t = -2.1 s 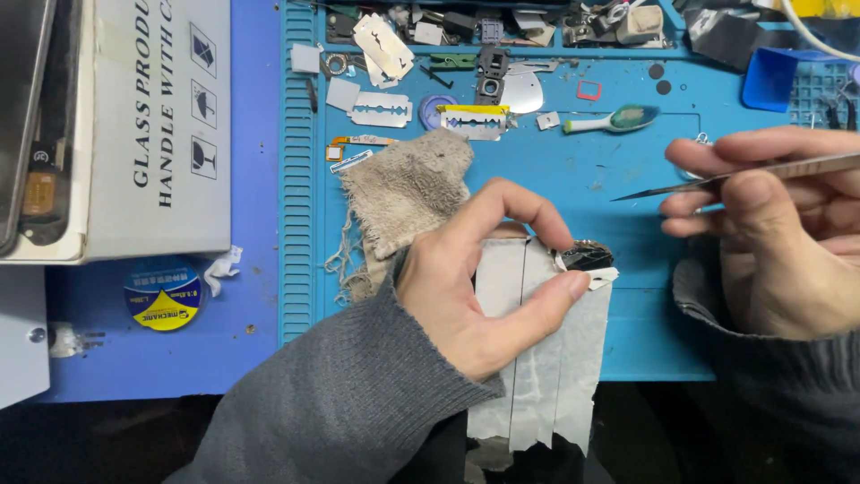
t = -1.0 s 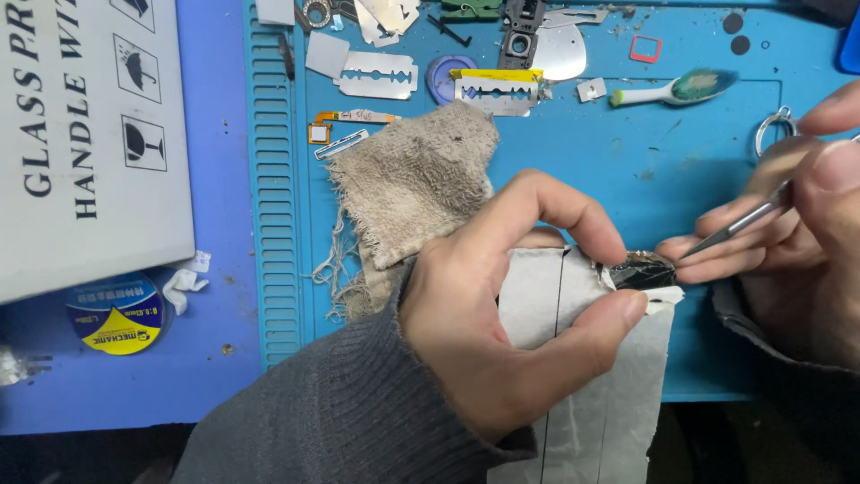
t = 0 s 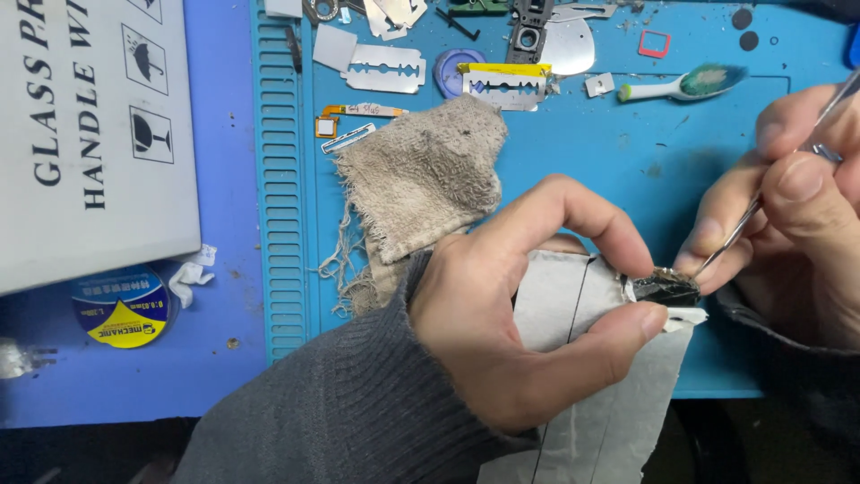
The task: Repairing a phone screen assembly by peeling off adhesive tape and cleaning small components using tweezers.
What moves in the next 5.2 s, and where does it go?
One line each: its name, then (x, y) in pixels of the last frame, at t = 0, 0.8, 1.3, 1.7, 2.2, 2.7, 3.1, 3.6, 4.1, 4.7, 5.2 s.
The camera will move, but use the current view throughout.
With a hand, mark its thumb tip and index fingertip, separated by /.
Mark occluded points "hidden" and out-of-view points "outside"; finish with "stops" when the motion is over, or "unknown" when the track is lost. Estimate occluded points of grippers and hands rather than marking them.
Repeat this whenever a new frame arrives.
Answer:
phone screen assembly covered in grey tape: (586, 399) (598, 383) (594, 378) (596, 377) (595, 383) (595, 378) (596, 376) (596, 379) (591, 380) stops
thin pointed metal tool: (777, 181) (775, 199) (769, 213) (769, 213) (765, 215) (773, 209) (773, 212) (771, 214) (765, 210) stops
left hand: (652, 317)/(626, 276) (653, 293)/(620, 257) (650, 294)/(620, 254) (649, 294)/(622, 255) (651, 298)/(623, 261) (651, 295)/(620, 256) (654, 289)/(621, 254) (650, 294)/(618, 255) (646, 298)/(611, 259) (642, 293)/(604, 261) (641, 293)/(603, 264)
right hand: (791, 156)/(767, 139) (813, 157)/(819, 125) (783, 168)/(711, 216) (792, 163)/(730, 208) (782, 165)/(791, 145) (791, 161)/(797, 121) (782, 159)/(728, 216) (787, 166)/(775, 166) (783, 161)/(788, 139) stops

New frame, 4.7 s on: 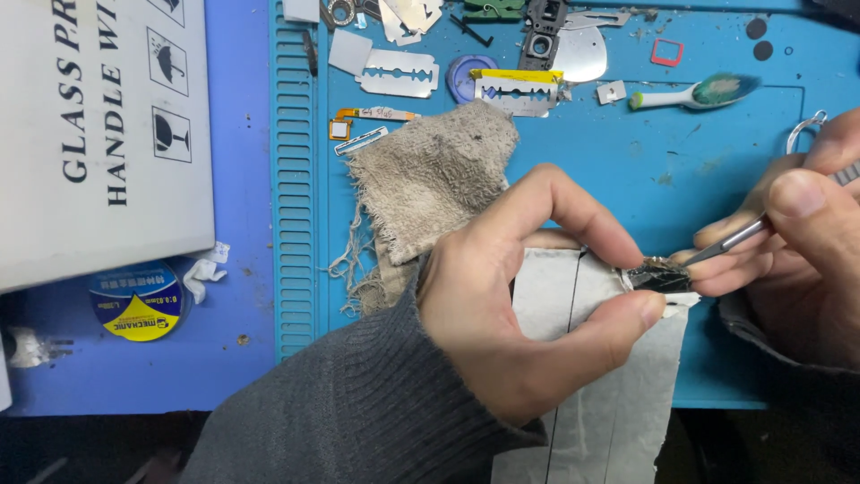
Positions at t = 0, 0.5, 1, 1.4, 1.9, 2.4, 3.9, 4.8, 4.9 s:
right hand: (790, 172)/(799, 151) (794, 176)/(799, 153) (803, 184)/(805, 159) (810, 182)/(734, 217) (818, 183)/(734, 221) (797, 173)/(803, 153) (796, 190)/(710, 248) (800, 193)/(775, 200) (798, 193)/(797, 191)

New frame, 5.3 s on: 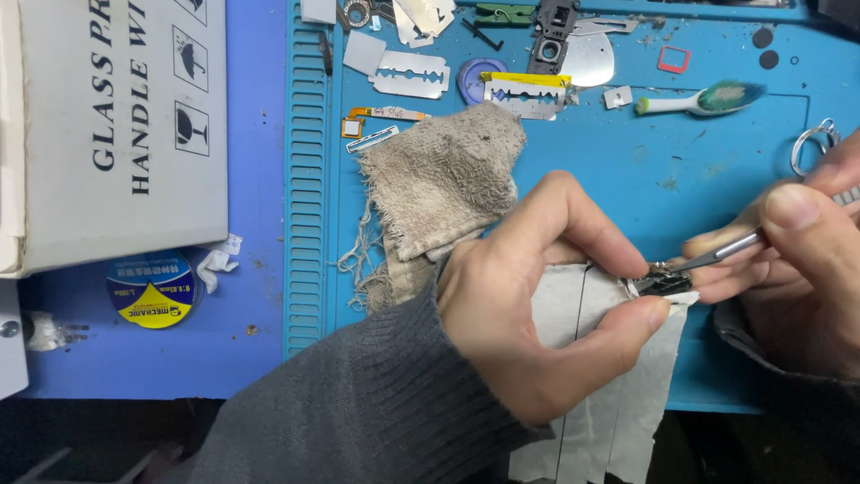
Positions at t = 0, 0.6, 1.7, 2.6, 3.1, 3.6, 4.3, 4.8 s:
left hand: (651, 310)/(617, 272) (657, 307)/(617, 268) (653, 309)/(611, 271) (657, 309)/(615, 273) (662, 307)/(616, 271) (667, 309)/(617, 269) (665, 310)/(611, 271) (669, 316)/(611, 273)
right hand: (787, 190)/(802, 171) (809, 192)/(777, 208) (788, 186)/(804, 167) (773, 185)/(789, 172) (780, 185)/(804, 165) (805, 197)/(814, 171) (822, 200)/(820, 171) (828, 203)/(822, 181)

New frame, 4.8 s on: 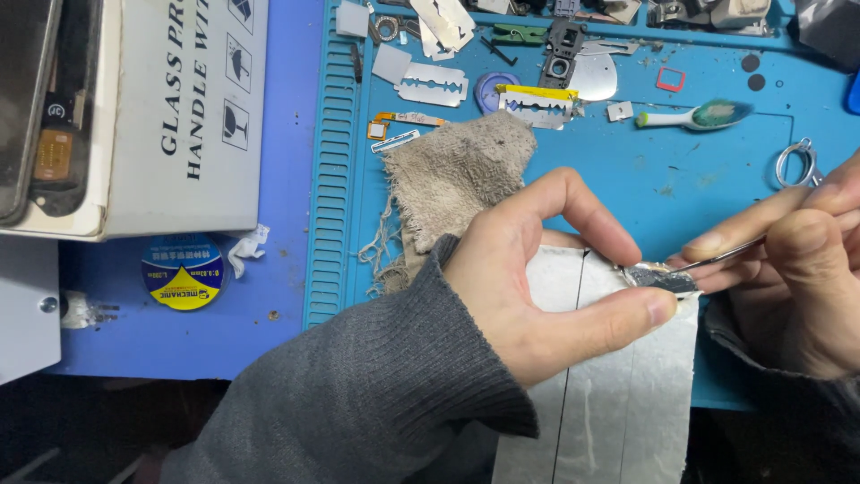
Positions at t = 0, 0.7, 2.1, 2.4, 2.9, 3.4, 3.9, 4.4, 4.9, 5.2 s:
phone screen assembly covered in grey tape: (599, 383) (605, 366) (601, 374) (602, 373) (603, 372) (603, 373) (603, 371) (596, 369) (597, 375) (600, 377)
thin pointed metal tool: (766, 238) (785, 223) (762, 244) (773, 230) stops
right hand: (810, 211)/(806, 193) (820, 186)/(812, 179) (811, 220)/(804, 197) (814, 196)/(811, 173) (803, 203)/(806, 184) (802, 209)/(804, 186) (802, 199)/(814, 177) (802, 200)/(823, 173) (798, 209)/(809, 184) (816, 212)/(818, 182)

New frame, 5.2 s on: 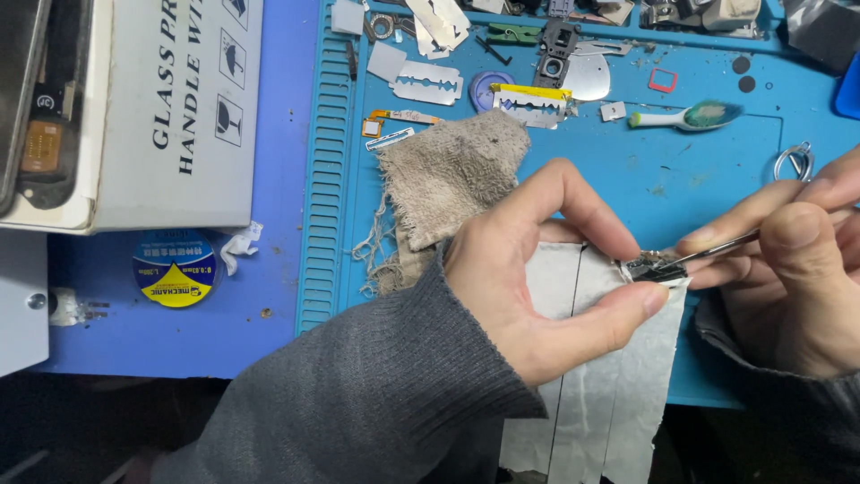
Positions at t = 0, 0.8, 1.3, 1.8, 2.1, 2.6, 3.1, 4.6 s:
phone screen assembly covered in grey tape: (591, 371) (591, 367) (590, 368) (586, 367) (590, 383) (590, 397) (596, 395) (597, 366)
thin pointed metal tool: (759, 234) (764, 234) (761, 246) (812, 201) (797, 221) hidden hidden (754, 248)
left hand: (655, 293)/(609, 257) (650, 285)/(606, 251) (648, 285)/(603, 249) (647, 291)/(606, 258) (653, 302)/(611, 264) (663, 327)/(620, 286) (663, 319)/(620, 278) (649, 292)/(612, 257)
right hand: (803, 210)/(806, 181) (807, 208)/(738, 217) (806, 223)/(716, 243) outside/(774, 187) (746, 185)/(765, 202) (752, 279)/(709, 252) (834, 269)/(772, 210) (764, 211)/(683, 266)

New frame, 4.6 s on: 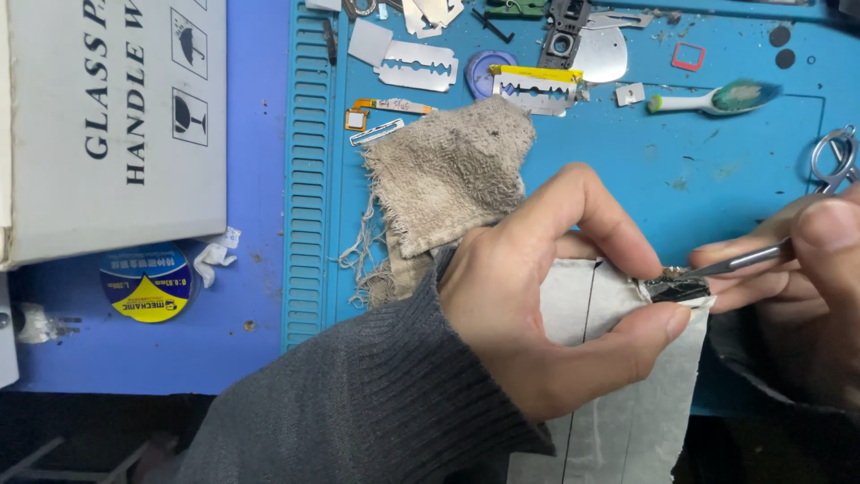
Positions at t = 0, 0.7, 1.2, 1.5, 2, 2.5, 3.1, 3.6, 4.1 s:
thin pointed metal tool: (786, 247) (776, 240) (768, 238) (764, 240) (802, 220) (790, 238) (781, 250) (789, 237) (794, 245)
right hand: (801, 207)/(703, 265) (814, 204)/(799, 184) (804, 198)/(800, 181) (800, 199)/(796, 175) (845, 180)/(739, 226) (832, 202)/(809, 201) (842, 221)/(827, 202) (840, 207)/(804, 214) (843, 206)/(804, 215)

